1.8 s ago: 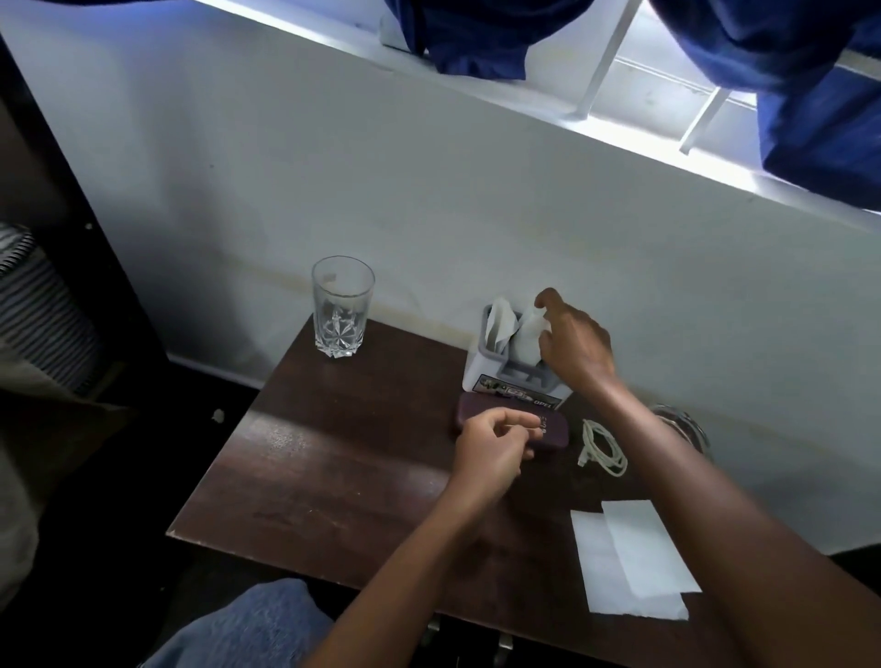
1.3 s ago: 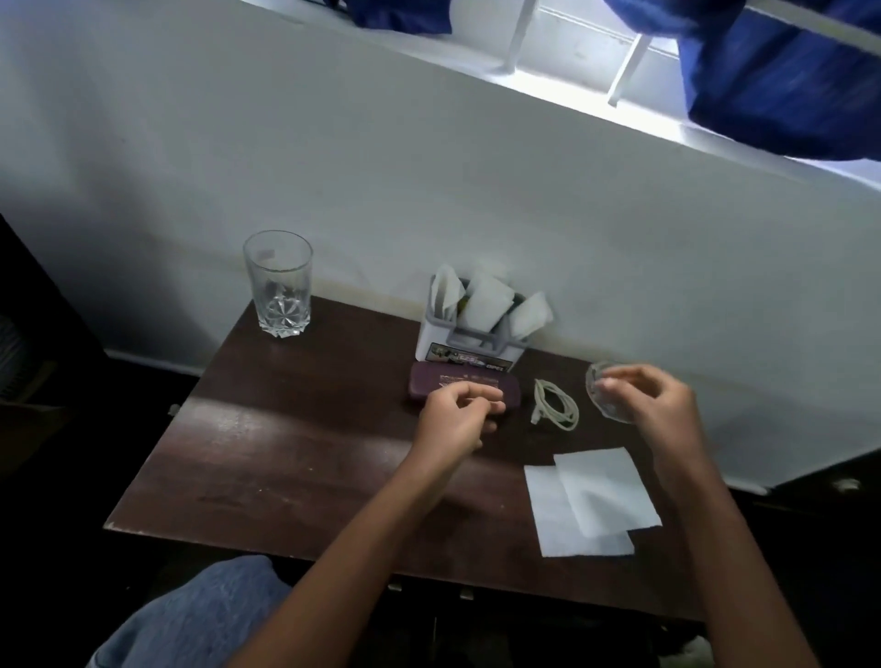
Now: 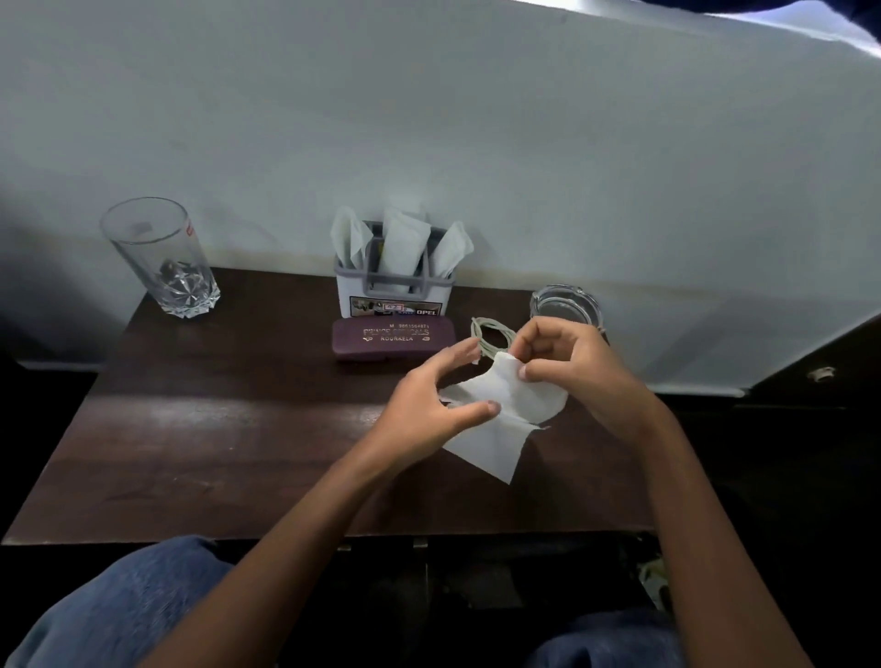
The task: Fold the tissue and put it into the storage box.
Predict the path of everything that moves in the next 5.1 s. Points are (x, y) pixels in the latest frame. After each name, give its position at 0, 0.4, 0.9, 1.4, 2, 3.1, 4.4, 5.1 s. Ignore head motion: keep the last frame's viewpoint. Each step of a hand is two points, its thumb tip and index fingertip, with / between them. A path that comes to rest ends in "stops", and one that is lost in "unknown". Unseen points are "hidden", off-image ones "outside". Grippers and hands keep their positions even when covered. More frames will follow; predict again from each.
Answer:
white tissue sheet: (512, 393) (461, 386) (400, 356) (394, 357) (431, 420) (446, 399) (460, 363) (461, 371)
white tissue sheet: (491, 445) (491, 445) (435, 476) (444, 431) (441, 381) (442, 396) (457, 363) (457, 372)
left hand: (502, 407)/(483, 336) (465, 369)/(467, 371) (377, 305)/(389, 312) (380, 323)/(399, 326) (392, 320)/(453, 348) (434, 378)/(452, 370) (421, 368)/(425, 349) (417, 351)/(430, 352)
right hand: (513, 375)/(511, 364) (495, 345)/(489, 327) (466, 500)/(458, 476) (479, 446)/(478, 425) (460, 363)/(457, 359) (479, 370)/(482, 330) (496, 368)/(500, 329) (503, 354)/(489, 348)

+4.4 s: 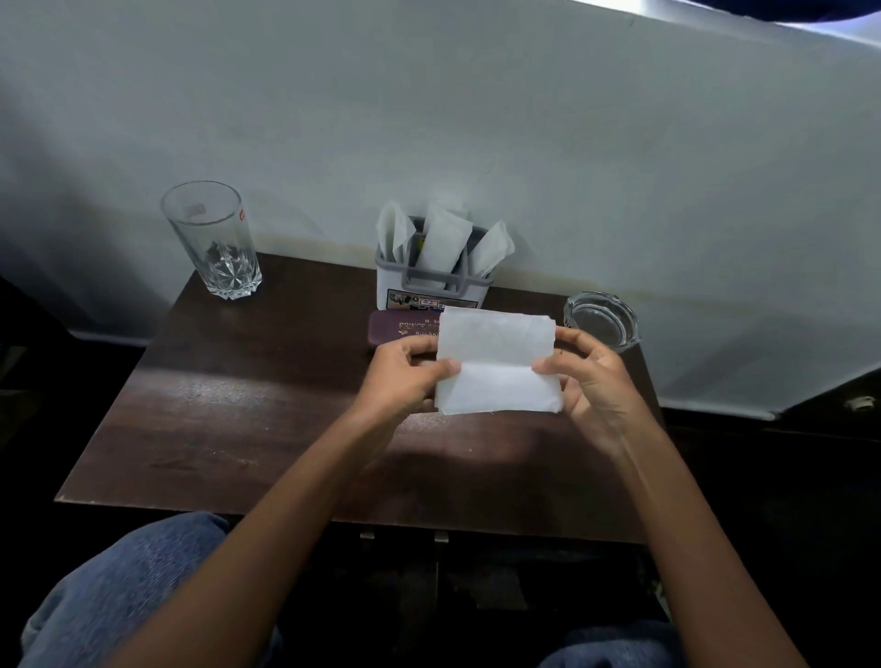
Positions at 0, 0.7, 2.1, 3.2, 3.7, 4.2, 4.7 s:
white tissue sheet: (497, 362) (499, 370) (475, 252) (448, 239) stops
white tissue sheet: (497, 362) (499, 370) (472, 251) (446, 239) stops
left hand: (459, 364)/(463, 346) (457, 347)/(468, 350) (393, 344)/(404, 323) (405, 336)/(417, 321) (401, 332)/(407, 314) (326, 329)/(326, 295) (254, 245)/(154, 218)
right hand: (532, 370)/(538, 332) (541, 357)/(531, 350) (512, 243)/(509, 220) (453, 233)/(462, 209) (457, 235)/(446, 217) (454, 262)/(437, 249) (453, 302)/(436, 298)

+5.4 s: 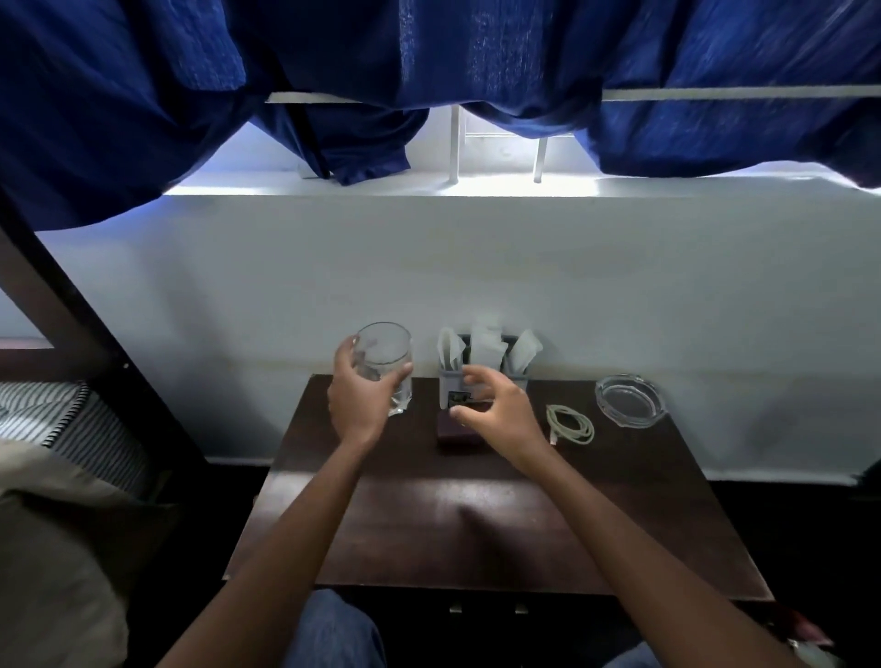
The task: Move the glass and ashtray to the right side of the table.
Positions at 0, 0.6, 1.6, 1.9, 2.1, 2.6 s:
clear drinking glass: (385, 366) (629, 365) (643, 375) (643, 375) (622, 372) (570, 366)
clear glass ashtray: (630, 401) hidden (631, 402) (630, 403) (612, 398) (563, 391)
left hand: (411, 362)/(354, 335) (604, 405)/(570, 352) (555, 439)/(565, 430) (556, 450)/(568, 425) (511, 453)/(522, 419) (499, 461)/(497, 412)
right hand: (451, 409)/(461, 368) (598, 375)/(645, 353) (662, 404)/(673, 385) (659, 416)/(660, 413) (638, 410)/(638, 406) (585, 399)/(587, 399)

